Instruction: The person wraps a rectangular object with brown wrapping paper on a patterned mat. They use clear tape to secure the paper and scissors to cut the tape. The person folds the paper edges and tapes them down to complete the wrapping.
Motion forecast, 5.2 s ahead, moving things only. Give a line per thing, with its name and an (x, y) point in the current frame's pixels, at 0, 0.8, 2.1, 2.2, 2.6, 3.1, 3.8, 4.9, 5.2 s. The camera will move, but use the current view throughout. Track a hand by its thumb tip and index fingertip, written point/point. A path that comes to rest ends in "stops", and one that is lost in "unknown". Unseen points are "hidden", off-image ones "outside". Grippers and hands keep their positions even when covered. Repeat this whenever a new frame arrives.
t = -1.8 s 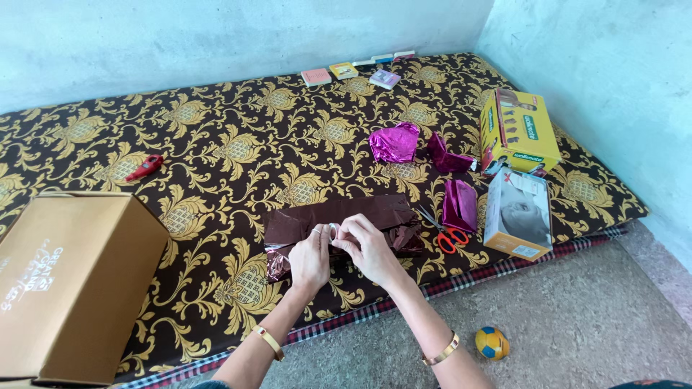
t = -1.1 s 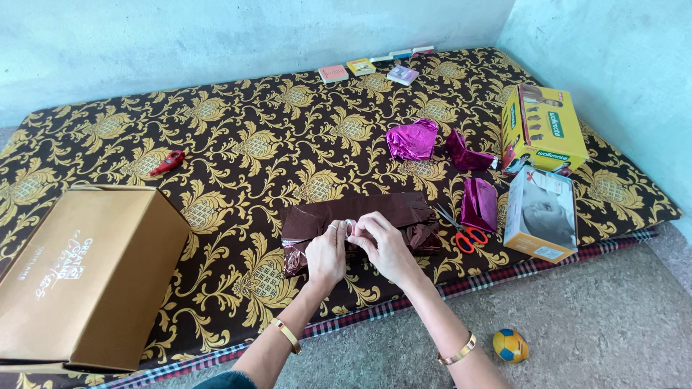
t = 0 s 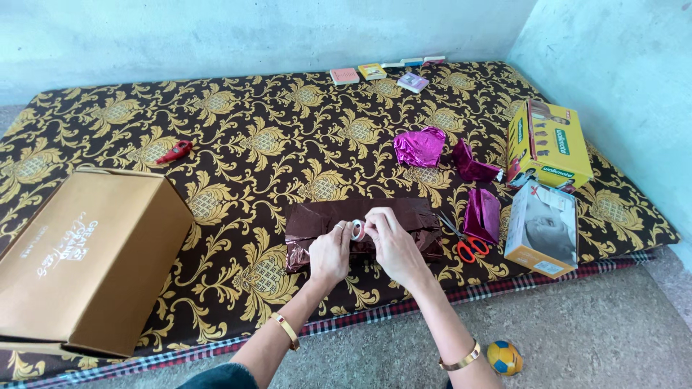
clear tape roll: (357, 230) (359, 230) (368, 235) (368, 238) (368, 239) (341, 246) (374, 226) (335, 246) (335, 248)
left hand: (349, 225)/(350, 227) (351, 228)/(350, 235) (365, 261)/(359, 225) (362, 272)/(353, 218) (342, 268)/(335, 230) (340, 267)/(336, 234) (337, 267)/(332, 240) (323, 259)/(323, 238) (332, 253)/(321, 235)
right hand: (368, 229)/(372, 225) (368, 226)/(368, 219) (376, 223)/(378, 222) (375, 223)/(376, 222) (372, 225)/(374, 225) (344, 230)/(347, 229) (381, 216)/(381, 217) (335, 230)/(338, 227) (335, 233)/(335, 229)

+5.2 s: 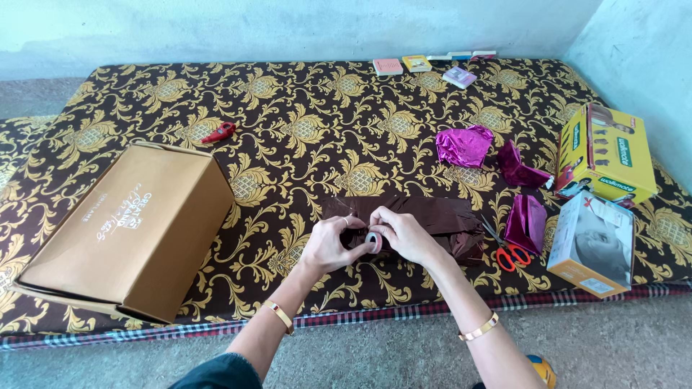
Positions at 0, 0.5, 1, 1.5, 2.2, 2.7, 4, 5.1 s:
brown paper-wrapped package: (402, 224) (402, 221) (401, 220) (402, 223) (404, 224) (404, 224) (408, 234) (419, 248)
clear tape roll: (373, 242) (372, 239) (372, 237) (370, 238) (370, 243) (370, 242) (383, 227) (385, 217)
orange-handled scissors: (506, 249) (506, 249) (506, 249) (506, 249) (506, 249) (506, 249) (506, 249) (492, 250)
left hand: (370, 246)/(359, 227) (371, 242)/(360, 230) (366, 239)/(358, 230) (367, 240)/(357, 232) (368, 247)/(355, 241) (370, 247)/(353, 244) (358, 234)/(363, 217) (392, 227)/(381, 222)
right hand: (374, 227)/(374, 223) (375, 226)/(375, 221) (374, 229)/(373, 224) (373, 230)/(372, 224) (368, 233)/(381, 224) (372, 234)/(383, 225) (395, 253)/(426, 192) (483, 262)/(503, 260)

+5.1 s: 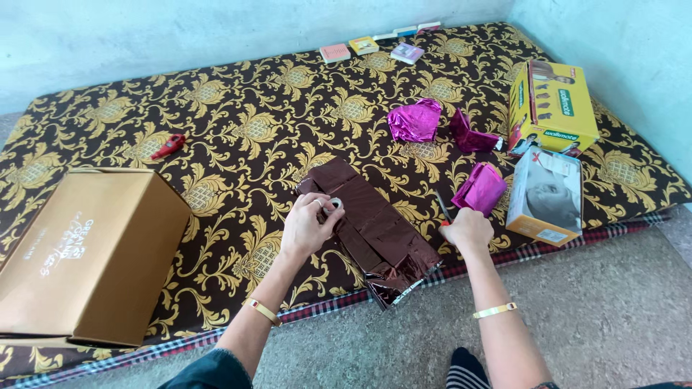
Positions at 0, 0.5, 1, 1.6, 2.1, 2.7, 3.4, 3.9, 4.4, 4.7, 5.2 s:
clear tape roll: (334, 204) (321, 204) stops
orange-handled scissors: (448, 218) (411, 189) (371, 172) (373, 171) (370, 175) (364, 195) (355, 218) (352, 226) (350, 226) stops
left hand: (341, 212)/(330, 209) (323, 200)/(318, 205) (321, 199)/(315, 205) (320, 201)/(313, 206) (321, 199)/(314, 205) (321, 200)/(313, 203) (316, 195)/(311, 204) stops
right hand: (442, 231)/(460, 226) (410, 197)/(413, 187) (331, 198)/(386, 177) (336, 199)/(388, 174) (328, 202)/(386, 174) (371, 189)/(363, 198) (374, 212)/(353, 222) (354, 218)/(346, 232) (355, 216)/(342, 235) (349, 213)/(336, 231) (349, 214)/(337, 230)

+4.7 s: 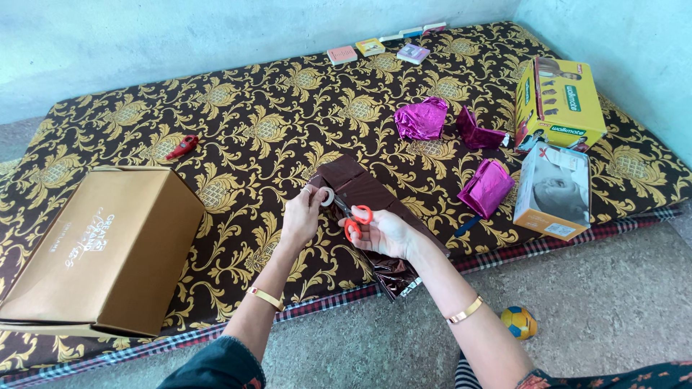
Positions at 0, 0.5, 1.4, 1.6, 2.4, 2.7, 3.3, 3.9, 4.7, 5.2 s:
brown paper-wrapped package: (370, 221) (370, 221) (370, 221) (370, 221) (370, 221) (374, 218) (376, 217) (376, 216) (373, 217) (355, 211)
orange-handled scissors: (353, 217) (353, 216) (352, 213) (363, 200) (414, 191) (435, 210) stops
left hand: (323, 189)/(320, 197) (322, 189)/(319, 198) (313, 185)/(315, 189) (313, 185)/(317, 190) (306, 190)/(313, 199) (304, 188)/(311, 197) (304, 187)/(310, 196) (303, 188)/(309, 194) (308, 185)/(317, 192) (306, 191)/(314, 199)
right hand: (356, 207)/(343, 224) (356, 208)/(344, 224) (357, 205)/(345, 223) (366, 193)/(360, 208) (410, 188)/(413, 180) (330, 224)/(345, 192) (336, 224)/(331, 197) (336, 224)/(346, 191) (356, 247)/(382, 175) (327, 217)/(376, 172)

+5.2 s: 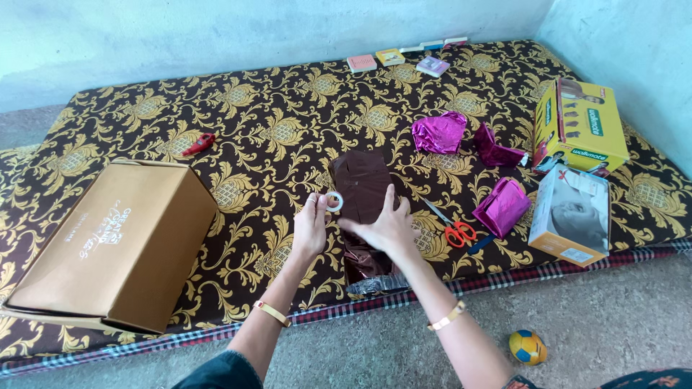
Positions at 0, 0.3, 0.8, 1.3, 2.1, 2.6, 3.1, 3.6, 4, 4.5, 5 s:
clear tape roll: (333, 201) (337, 197) (349, 200) (357, 206) (362, 206) (370, 209) (360, 217) (356, 226) (354, 224) (345, 203) (347, 206)
left hand: (323, 196)/(330, 205) (327, 191)/(334, 199) (341, 194)/(347, 201) (350, 201)/(354, 205) (357, 205)/(359, 203) (365, 208)/(364, 207) (357, 212)/(353, 217) (371, 244)/(351, 228) (373, 242)/(350, 227) (345, 203)/(345, 205) (360, 219)/(346, 208)
right hand: (342, 224)/(393, 182) (361, 215)/(372, 192) (372, 214)/(368, 214) (373, 209)/(368, 213) (378, 209)/(374, 213) (384, 206)/(386, 210) (375, 215)/(372, 221) (372, 227)/(374, 232) (369, 220)/(373, 221) (372, 218)/(384, 191) (355, 252)/(362, 218)

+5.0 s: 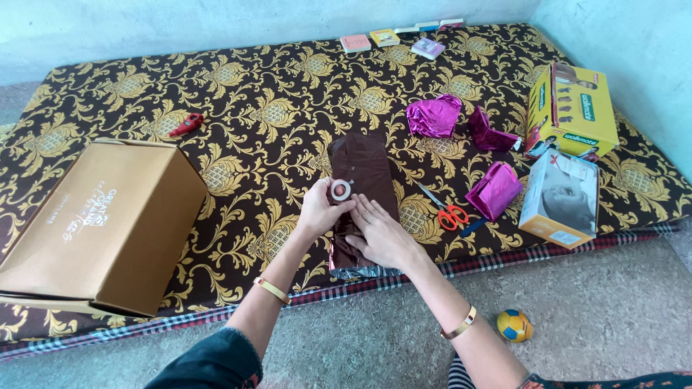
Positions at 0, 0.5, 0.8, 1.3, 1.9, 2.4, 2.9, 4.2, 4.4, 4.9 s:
right hand: (347, 236)/(354, 202) (363, 242)/(346, 209) (374, 232)/(353, 208) (363, 235)/(354, 218) (375, 222)/(374, 201) (369, 192)/(367, 195) (359, 193)/(358, 197) (358, 200)/(363, 206) (358, 201)/(363, 207) (359, 207)/(370, 205)

